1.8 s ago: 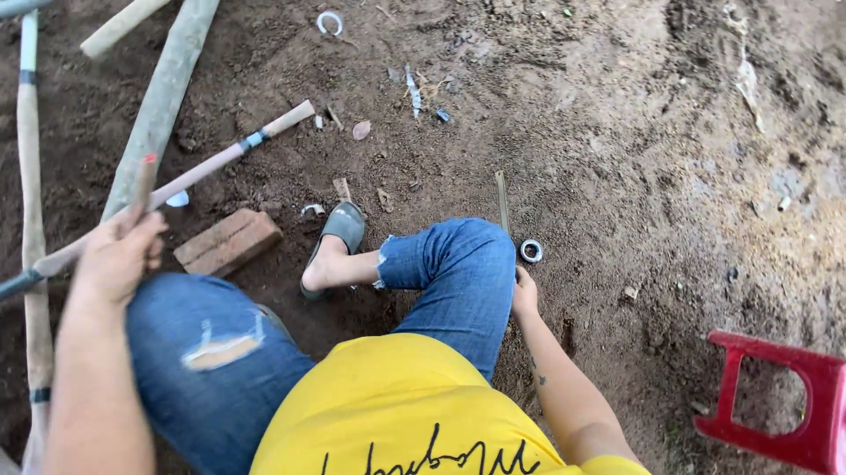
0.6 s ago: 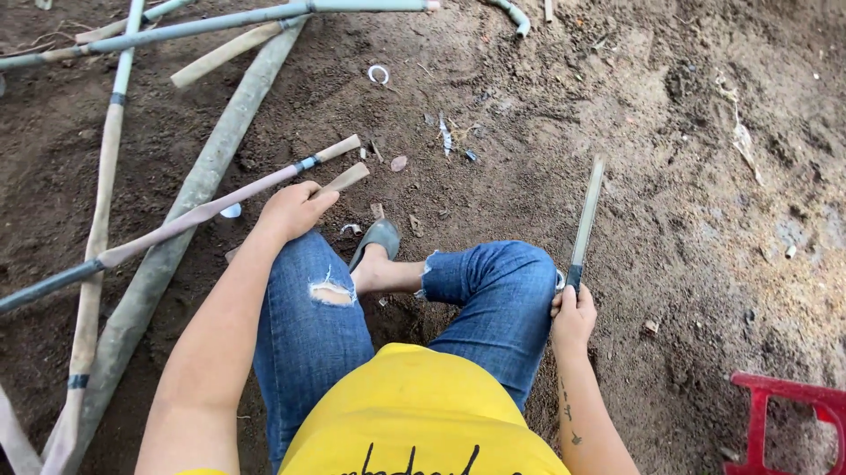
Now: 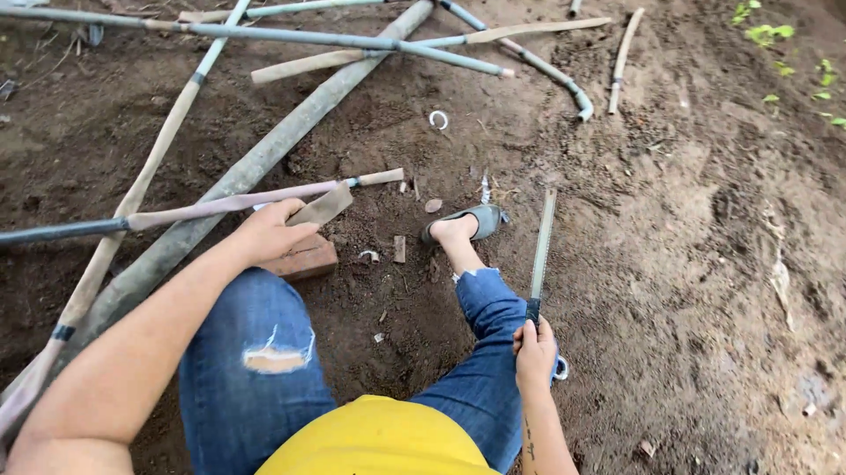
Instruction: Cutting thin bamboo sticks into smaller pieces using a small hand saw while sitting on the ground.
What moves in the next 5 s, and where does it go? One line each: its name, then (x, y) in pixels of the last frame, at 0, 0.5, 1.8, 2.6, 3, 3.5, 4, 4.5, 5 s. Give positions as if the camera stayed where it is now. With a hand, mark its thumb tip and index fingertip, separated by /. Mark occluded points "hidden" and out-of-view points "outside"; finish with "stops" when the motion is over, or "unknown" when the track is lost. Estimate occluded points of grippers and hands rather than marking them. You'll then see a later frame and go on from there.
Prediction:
small hand saw blade with black grip: (542, 257) (443, 271) (433, 292) (388, 243) (379, 257) (375, 266) (376, 269) (377, 270) (371, 273)
short flat brown stick: (319, 210) (325, 171) (338, 194) (355, 219) (363, 223) (371, 213) (373, 234) (381, 241) (370, 227)
left hand: (311, 225)/(312, 215) (329, 192)/(321, 194) (341, 228)/(351, 213) (348, 242)/(346, 242) (355, 239)/(348, 251) (362, 233)/(350, 240) (365, 248)/(353, 258) (365, 256)/(353, 261) (359, 249)/(346, 256)
right hand: (530, 325)/(527, 316) (444, 333)/(446, 322) (431, 344)/(431, 337) (422, 333)/(412, 311) (415, 336)/(404, 313) (418, 335)/(407, 311) (415, 330)/(404, 309) (407, 327)/(397, 304) (401, 327)/(391, 306)

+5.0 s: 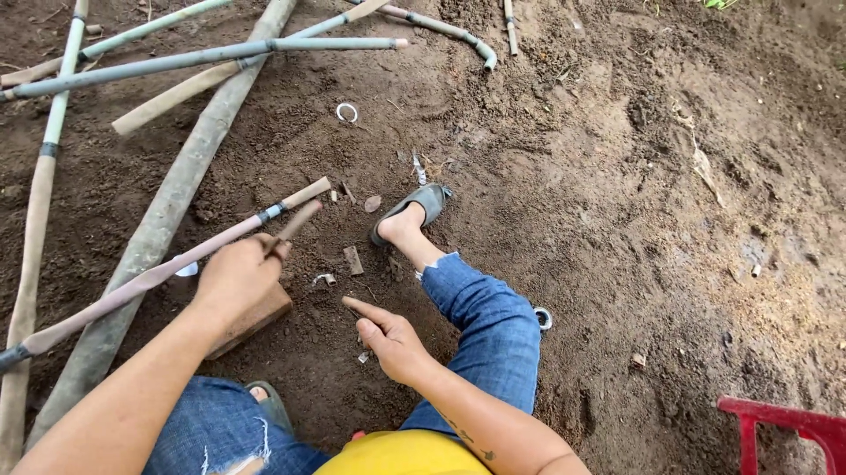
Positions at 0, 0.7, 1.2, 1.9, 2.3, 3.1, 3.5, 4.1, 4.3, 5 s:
small hand saw blade with black grip: (311, 274) (320, 276) (324, 277) (324, 273) (322, 277) (323, 277) (316, 270) (316, 271) (309, 250) (296, 233)
short flat brown stick: (293, 227) (309, 241) (308, 241) (317, 252) (310, 241) (321, 253) (296, 231) (299, 232) (320, 246) (319, 245)
left hand: (289, 254)/(280, 265) (289, 266)/(289, 275) (293, 259)/(289, 271) (299, 271)/(295, 280) (292, 265)/(290, 274) (298, 273)/(297, 280) (289, 261)/(281, 274) (290, 260)/(287, 269) (300, 267)/(294, 278) (297, 267)/(295, 273)

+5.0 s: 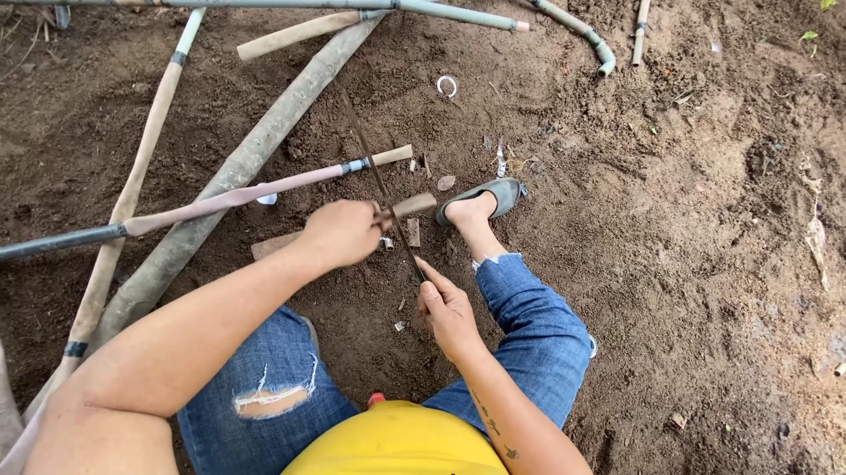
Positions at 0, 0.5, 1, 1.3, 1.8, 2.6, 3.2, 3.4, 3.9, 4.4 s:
small hand saw blade with black grip: (383, 191) (380, 199) (389, 196) (381, 210) (393, 239) (384, 230) stops
short flat brown stick: (403, 208) (388, 184) (371, 176) (375, 177) (389, 194) (374, 182) (371, 176) (374, 176) (371, 169) (365, 164)
left hand: (378, 224)/(373, 229) (371, 207)/(365, 212) (364, 210)/(356, 212) (363, 210)/(353, 215) (366, 218)/(356, 217) (362, 210)/(347, 213) (361, 207)/(347, 210) (362, 206)/(348, 208) (361, 203)/(346, 207) (356, 199)/(343, 204)
right hand: (428, 284)/(418, 261) (430, 288)/(419, 266) (434, 294)/(425, 269) (433, 297)/(420, 274) (430, 298)/(419, 276) stops

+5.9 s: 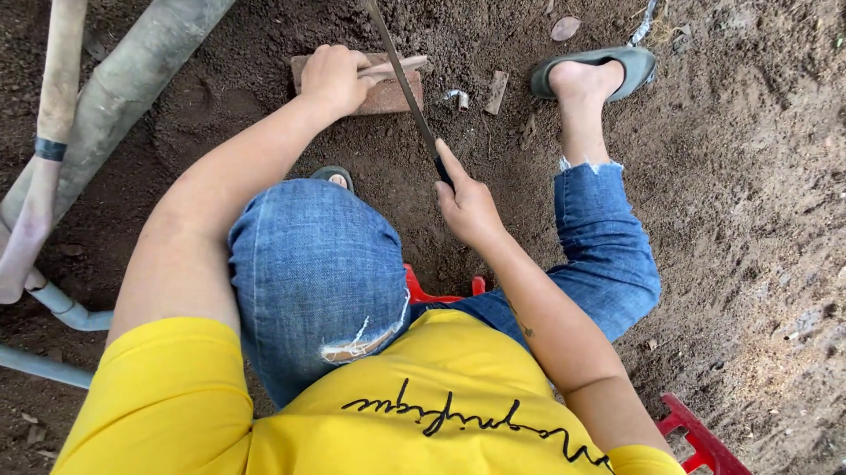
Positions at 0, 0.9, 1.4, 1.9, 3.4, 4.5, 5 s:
small hand saw blade with black grip: (406, 90) (409, 93) (409, 82) (405, 75) (403, 78) (406, 82) (404, 69)
short flat brown stick: (390, 67) (397, 76) (402, 65) (410, 72) (408, 74) (410, 79) (410, 71)
left hand: (373, 77)/(369, 75) (362, 78)/(360, 80) (373, 74)/(373, 74) (377, 80)/(375, 80) (383, 90)/(373, 94) stops
right hand: (443, 191)/(441, 142) (436, 181)/(434, 137) (436, 173)/(435, 127) (437, 175)/(435, 129) (434, 175)/(432, 130) (434, 177)/(433, 131) (434, 170)/(433, 124)

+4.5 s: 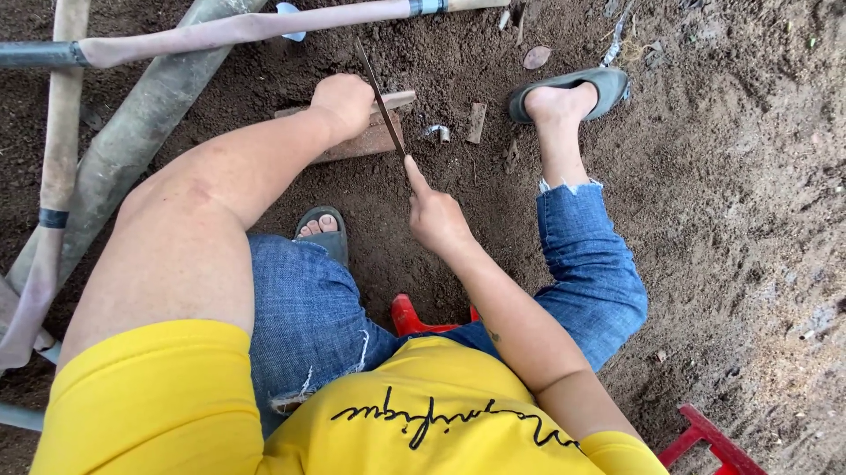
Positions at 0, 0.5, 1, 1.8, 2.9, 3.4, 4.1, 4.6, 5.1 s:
small hand saw blade with black grip: (383, 108) (381, 96) (381, 98) (385, 103) (387, 107) (388, 114) (383, 102) (384, 101) (405, 114)
right hand: (418, 201)/(415, 154) (417, 194)/(414, 148) (419, 191)/(414, 146) (420, 193)/(416, 148) (419, 199)/(416, 153) (421, 201)/(417, 156) (417, 189)/(413, 146) (416, 186)/(413, 141) (430, 206)/(431, 159)

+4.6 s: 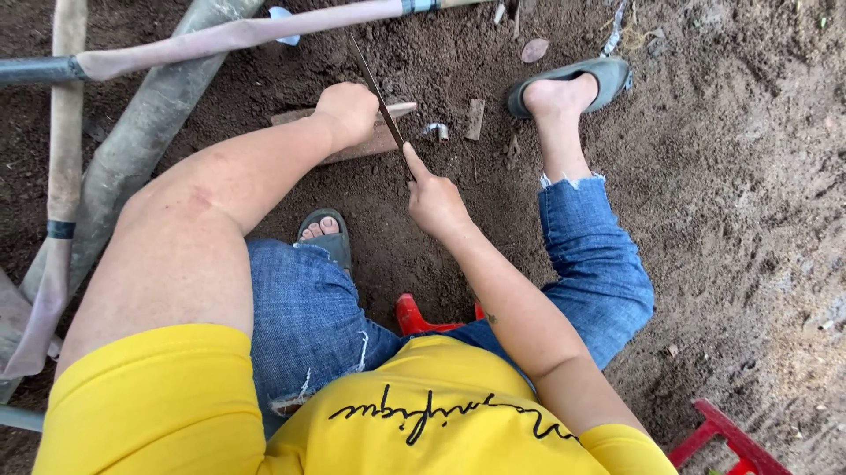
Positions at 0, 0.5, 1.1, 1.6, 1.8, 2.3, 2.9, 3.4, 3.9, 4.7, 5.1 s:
small hand saw blade with black grip: (382, 106) (403, 117) (395, 128) (398, 140) (402, 147) (388, 121) (390, 125) (386, 118) (384, 119) (377, 104) (380, 112)
short flat brown stick: (391, 111) (385, 102) (386, 100) (383, 97) stops
left hand: (359, 120)/(355, 124) (365, 114)/(353, 125) (359, 113)/(355, 117) (357, 113)/(348, 118) (357, 112)/(350, 118) (356, 113)/(349, 117) (361, 113)/(348, 112) (356, 109)/(348, 112) (357, 110)/(345, 114) (351, 112)/(345, 113) (355, 108)/(345, 105)
right hand: (417, 188)/(412, 144) (432, 208)/(431, 161) (428, 212)/(424, 168) (431, 221)/(428, 178) (437, 231)/(433, 186) (422, 211)/(420, 166) (421, 211)/(419, 163) (420, 205)/(417, 158) (418, 205)/(414, 159) (413, 192)/(411, 147) (413, 189)/(406, 146)

